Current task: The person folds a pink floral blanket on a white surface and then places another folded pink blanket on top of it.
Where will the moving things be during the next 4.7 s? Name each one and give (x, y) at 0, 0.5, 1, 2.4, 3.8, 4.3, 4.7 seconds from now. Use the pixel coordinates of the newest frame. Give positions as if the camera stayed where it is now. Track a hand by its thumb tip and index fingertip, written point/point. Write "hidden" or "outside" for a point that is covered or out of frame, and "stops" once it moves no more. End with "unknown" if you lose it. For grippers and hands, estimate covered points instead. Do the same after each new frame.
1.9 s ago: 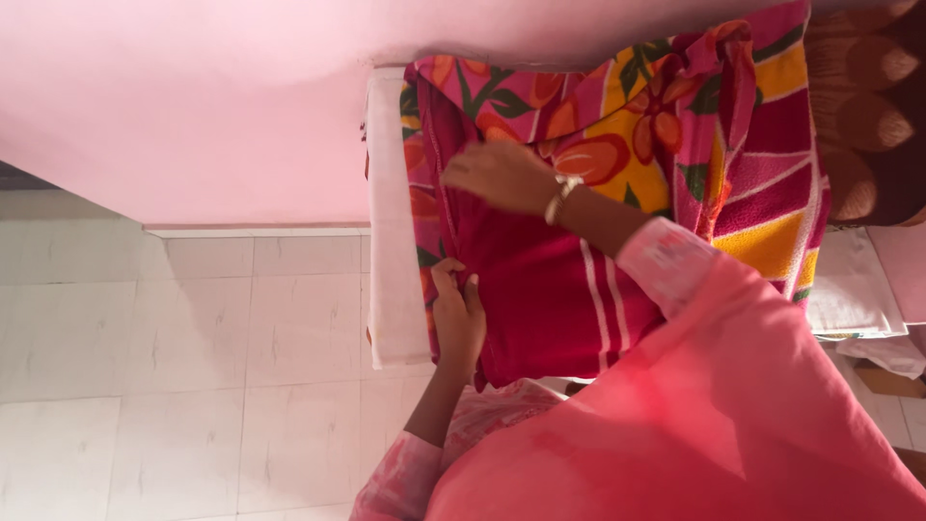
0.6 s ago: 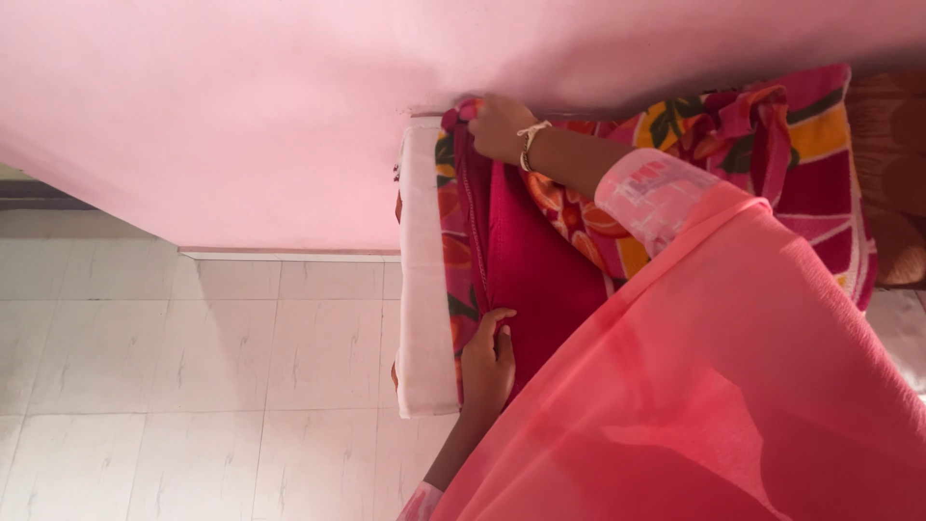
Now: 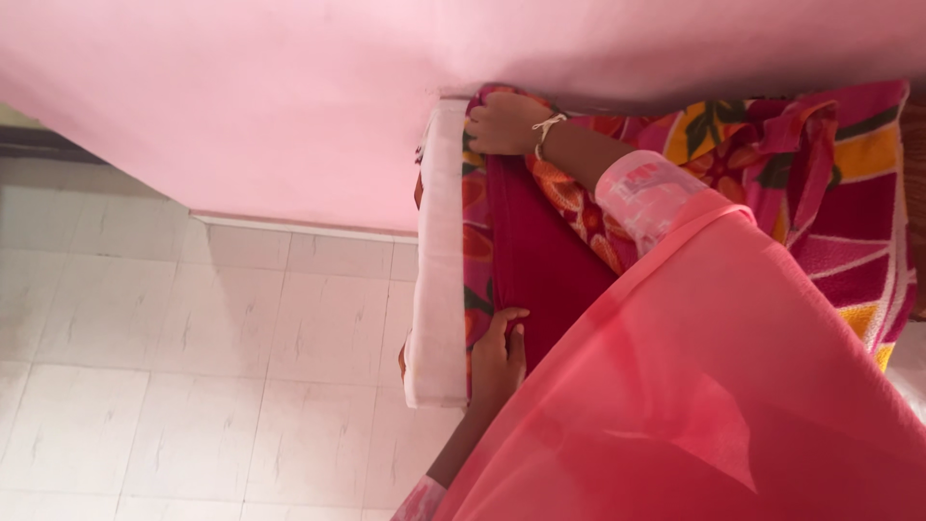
pink floral blanket: (666, 232) (686, 227) (676, 216) (676, 264) (670, 253) (656, 251) (642, 264)
left hand: (519, 327)/(523, 313) (509, 358)/(484, 326) (540, 372)/(511, 347) (486, 418)/(443, 387) (482, 419)/(476, 417) (458, 430)/(457, 421) (455, 431)/(458, 425)
right hand: (492, 141)/(492, 142) (512, 97)/(515, 95) (511, 128)/(496, 110) (543, 450)/(536, 435) (484, 400)/(477, 393) (535, 359)/(516, 338) (531, 301)/(530, 284)

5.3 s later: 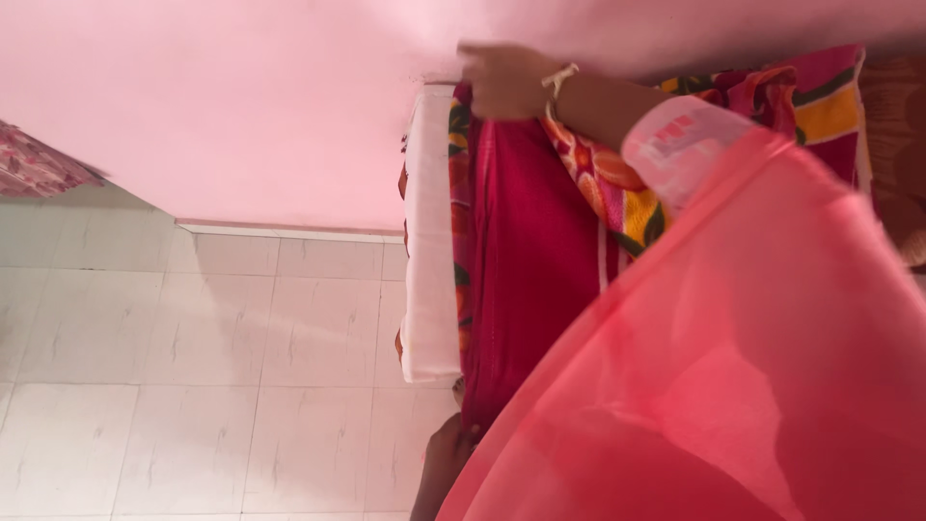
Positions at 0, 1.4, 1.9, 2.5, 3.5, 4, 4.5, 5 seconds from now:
pink floral blanket: (644, 224) (654, 233) (650, 224) (639, 225) (653, 235) (611, 244) (640, 231) (644, 258)
left hand: (473, 427)/(477, 420) (490, 431)/(466, 405) (476, 430)/(472, 433) (481, 399)/(438, 380) (491, 408)/(448, 377) (505, 312)/(505, 286) (508, 301)/(514, 273) (436, 299)/(461, 273)
right hand: (497, 108)/(506, 105) (483, 146)/(468, 146) (472, 134)/(463, 133) (502, 263)/(488, 231) (661, 410)/(670, 385) (705, 231)/(763, 191) (761, 109)/(779, 104) (514, 443)/(469, 433)

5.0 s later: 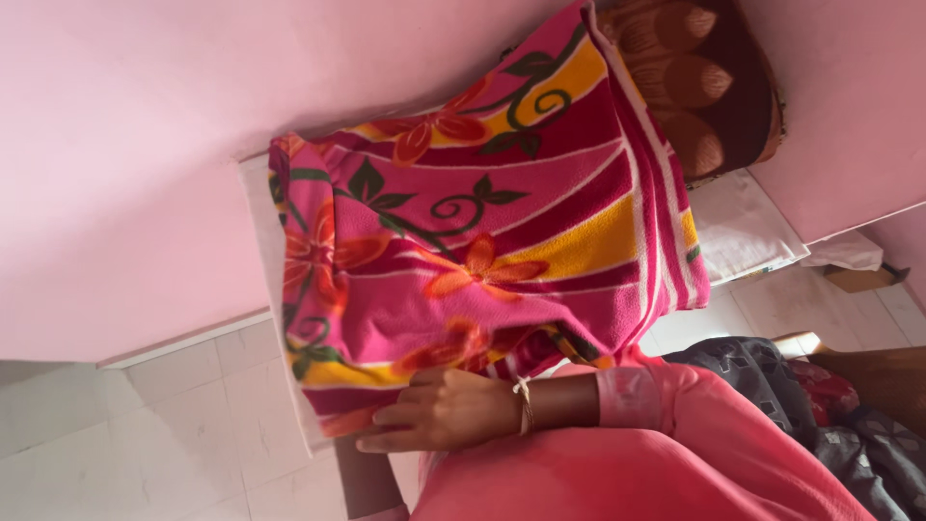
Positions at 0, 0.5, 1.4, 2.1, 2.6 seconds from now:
pink floral blanket: (485, 232) (479, 236) (458, 230) (474, 247) (456, 231)
left hand: (322, 342)/(347, 310) (297, 353)/(282, 341) (247, 391)/(258, 346) (361, 423)/(352, 407) (356, 436)/(324, 440)
right hand: (409, 431)/(357, 440) (519, 393)/(529, 334) (615, 264)/(611, 236) (712, 305)/(729, 290) (661, 325)/(672, 303)

